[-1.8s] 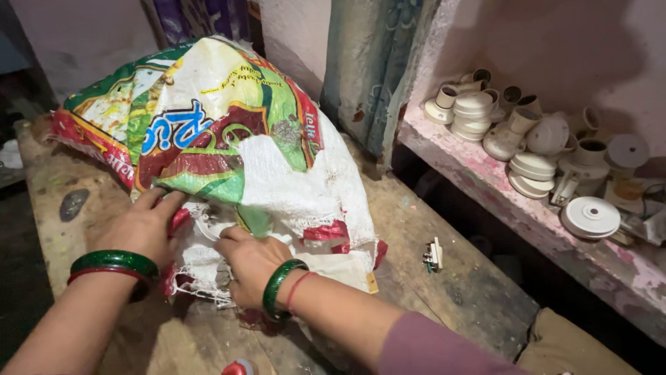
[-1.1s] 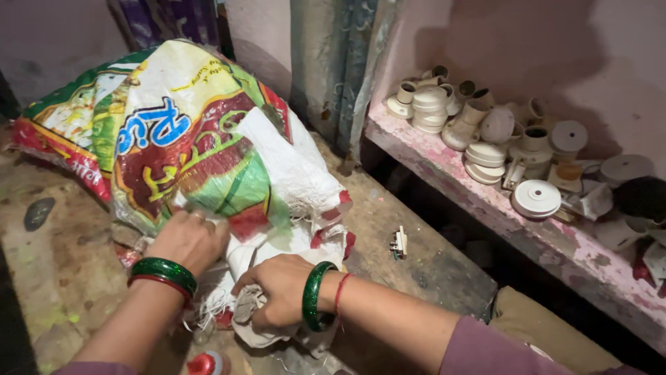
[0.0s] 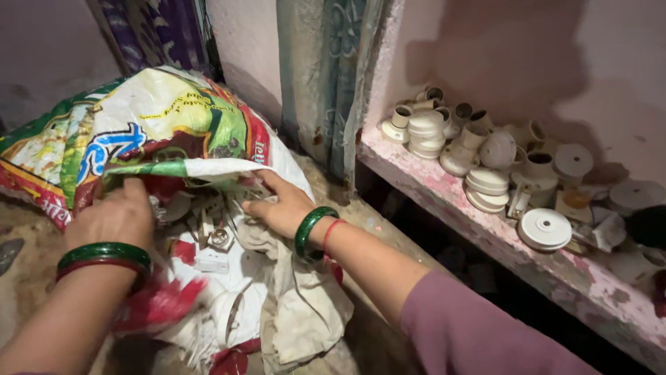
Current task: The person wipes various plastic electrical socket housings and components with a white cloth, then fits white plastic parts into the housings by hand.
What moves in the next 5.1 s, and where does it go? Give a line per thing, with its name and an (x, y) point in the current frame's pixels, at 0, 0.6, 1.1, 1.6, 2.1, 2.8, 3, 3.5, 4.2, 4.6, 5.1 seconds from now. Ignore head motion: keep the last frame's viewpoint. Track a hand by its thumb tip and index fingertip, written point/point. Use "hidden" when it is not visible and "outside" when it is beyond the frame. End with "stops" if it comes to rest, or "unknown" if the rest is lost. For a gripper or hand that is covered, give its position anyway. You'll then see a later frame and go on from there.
printed woven rice sack: (161, 167) (174, 167) (178, 175) (182, 175) (187, 175) (183, 203) (201, 203) stops
off-white wiping cloth: (302, 307) (302, 307) (302, 307) (302, 307) (302, 307) (302, 307) (302, 307) (336, 321) (365, 273) (346, 298) (342, 300)
small white switch component: hidden hidden hidden hidden hidden (251, 306) (249, 299) (247, 290) (249, 279) (245, 274) (239, 268)
left hand: (133, 203)/(130, 193) (205, 230)/(203, 219) (245, 230)/(216, 219) (243, 239)/(215, 224) (245, 252)/(231, 254) (246, 305)/(243, 294) (214, 314)/(227, 282) (257, 303)/(254, 284) (253, 281)/(235, 268) (257, 297)/(245, 274) (234, 242)/(243, 267)
right hand: (243, 205)/(251, 170) (263, 204)/(277, 171) (266, 224)/(268, 192) (261, 216)/(271, 197) (276, 240)/(285, 229) (309, 308)/(301, 287) (318, 304)/(321, 267) (344, 314)/(345, 299) (394, 195)/(409, 178) (357, 257)/(358, 238) (359, 279)/(357, 251)

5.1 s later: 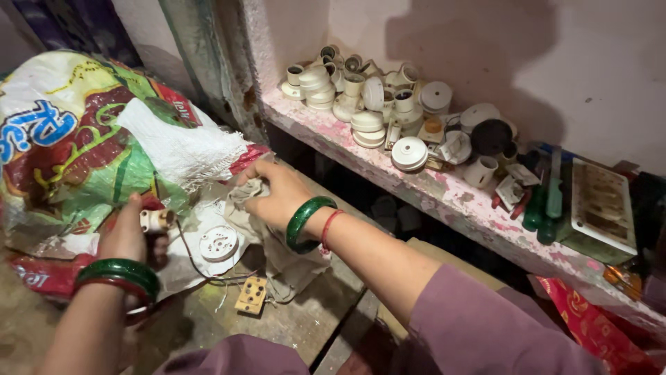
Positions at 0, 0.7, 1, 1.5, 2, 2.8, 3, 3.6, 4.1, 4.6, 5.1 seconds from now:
off-white wiping cloth: (281, 252) (293, 227) (306, 231) (292, 261) (303, 259) (308, 280) (322, 297) (323, 300) (319, 294) (319, 272) (331, 260)
small white switch component: (156, 220) (260, 230) (276, 223) hidden hidden hidden hidden hidden hidden hidden (297, 226)
left hand: (144, 195)/(163, 221) (244, 204)/(278, 225) (264, 205)/(281, 219) (247, 190)/(274, 211) (262, 201)/(270, 214) (251, 193)/(262, 208) (275, 206)/(284, 219) (270, 210)/(276, 228) (268, 208)/(276, 224) (272, 203)/(273, 214) (292, 209)/(298, 214)
right hand: (247, 204)/(246, 184) (297, 188)/(294, 173) (304, 186)/(309, 171) (271, 218)/(268, 208) (280, 221)/(277, 201) (274, 222)/(293, 176) (284, 243)/(244, 207) (288, 243)/(260, 209) (283, 230)/(285, 185) (294, 222)/(306, 206) (318, 198)/(323, 191)

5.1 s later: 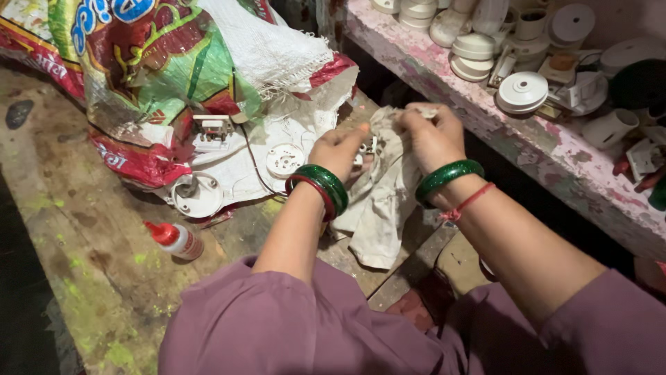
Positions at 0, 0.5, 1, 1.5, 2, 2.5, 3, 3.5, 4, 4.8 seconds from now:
off-white wiping cloth: (380, 198) (371, 235) (373, 240) (367, 241) (388, 216) (387, 241) (389, 246) (391, 234) (386, 234) (385, 227)
small white switch component: (365, 149) (363, 143) (361, 137) (359, 132) (371, 139) (380, 127) (380, 140) (378, 135) (373, 139) (380, 158)
left hand: (365, 128)/(367, 137) (339, 121)/(366, 128) (333, 118)/(362, 119) (339, 116)/(360, 127) (353, 118)/(376, 137) (372, 121)/(386, 138) (362, 125)/(385, 138) (360, 124)/(382, 135) (354, 129)/(379, 139) (368, 135)/(378, 143)
right hand: (399, 118)/(404, 112) (351, 146)/(344, 122) (354, 139)/(350, 130) (373, 124)/(375, 122) (398, 112)/(393, 113) (383, 136)/(381, 129) (387, 121)/(391, 124) (385, 121)/(390, 125) (386, 129)/(393, 133) (381, 175)/(388, 148)

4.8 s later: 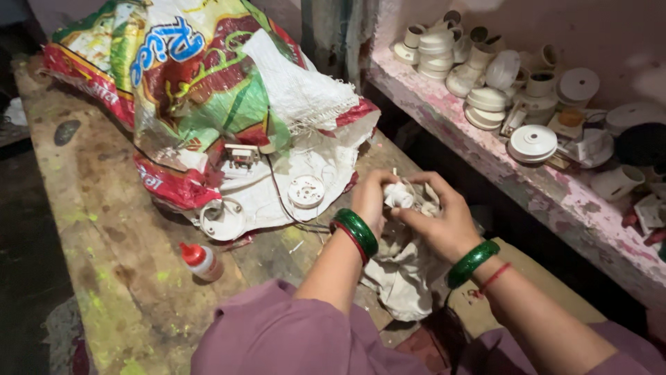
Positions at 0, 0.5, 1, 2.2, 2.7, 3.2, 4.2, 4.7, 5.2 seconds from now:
off-white wiping cloth: (404, 260) (415, 245) (415, 253) (412, 239) (410, 238) (413, 244) (410, 249) (427, 237) (514, 223)
small white switch component: (398, 195) (397, 187) (400, 218) (399, 176) (386, 171) (393, 173) (403, 167) (440, 157) (524, 112)
left hand: (387, 173)/(396, 181) (387, 163)/(401, 192) (395, 199)/(411, 210) (384, 149)/(389, 162) (371, 157)/(377, 161) (375, 155)/(383, 151) (408, 162)/(408, 154) (430, 143)/(434, 146) (537, 120)/(521, 112)
right hand: (401, 211)/(408, 186) (430, 177)/(413, 163) (442, 179)/(427, 180) (409, 144)/(408, 151) (386, 147)/(386, 147) (400, 152)/(396, 158) (411, 183)/(428, 176) (442, 183)/(454, 146) (550, 149)/(573, 134)

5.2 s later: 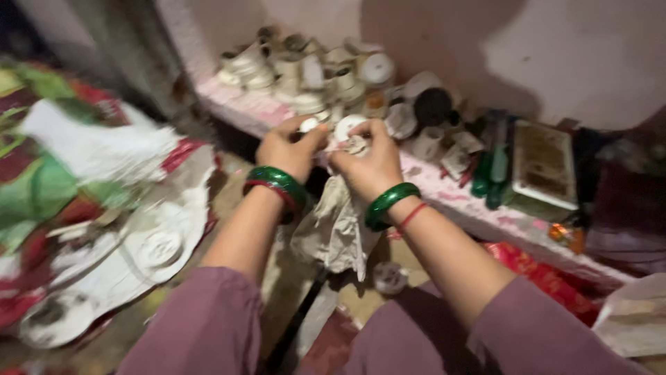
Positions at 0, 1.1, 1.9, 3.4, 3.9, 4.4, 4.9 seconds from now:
off-white wiping cloth: (333, 224) (358, 208) (360, 208) (218, 254) (221, 257) (233, 265) (248, 294)
small white switch component: (313, 125) (320, 110) (339, 91) hidden hidden hidden hidden
beige socket with white edge: (73, 233) hidden hidden hidden hidden (118, 231) (187, 221)
left hand: (322, 130)/(315, 125) (333, 114)/(307, 101) (336, 103)/(328, 76) (95, 218)/(83, 210) (108, 247)/(75, 233) (117, 237)/(111, 208) (160, 202)/(202, 190)
right hand: (333, 153)/(351, 134) (346, 149)/(356, 151) (350, 147)/(361, 146) (158, 212)/(167, 212) (163, 213)/(170, 216) (170, 223)/(182, 210) (206, 222)/(215, 215)

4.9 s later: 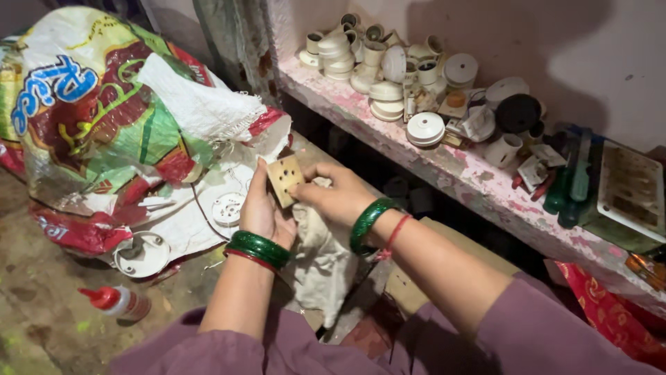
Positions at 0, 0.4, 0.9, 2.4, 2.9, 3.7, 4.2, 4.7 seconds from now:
off-white wiping cloth: (321, 260) (332, 202) (273, 186) (319, 253) (314, 253) (321, 258) (306, 264) (310, 275)
beige socket with white edge: (285, 180) (276, 181) (267, 182) (285, 185) (283, 184) (291, 178) stops
left hand: (256, 160)/(290, 156) (257, 161)/(287, 150) (269, 172)/(288, 166) (276, 163)/(294, 162) (270, 159)/(288, 155) (275, 164)/(289, 158) (277, 166)/(293, 161) (281, 166)/(300, 158)
right hand: (295, 186)/(300, 181) (257, 194)/(249, 173) (275, 188)/(271, 174) (288, 172)/(285, 168) (287, 173)/(283, 165) (291, 173)/(287, 165) (291, 204)/(284, 195) (292, 199)/(284, 191)

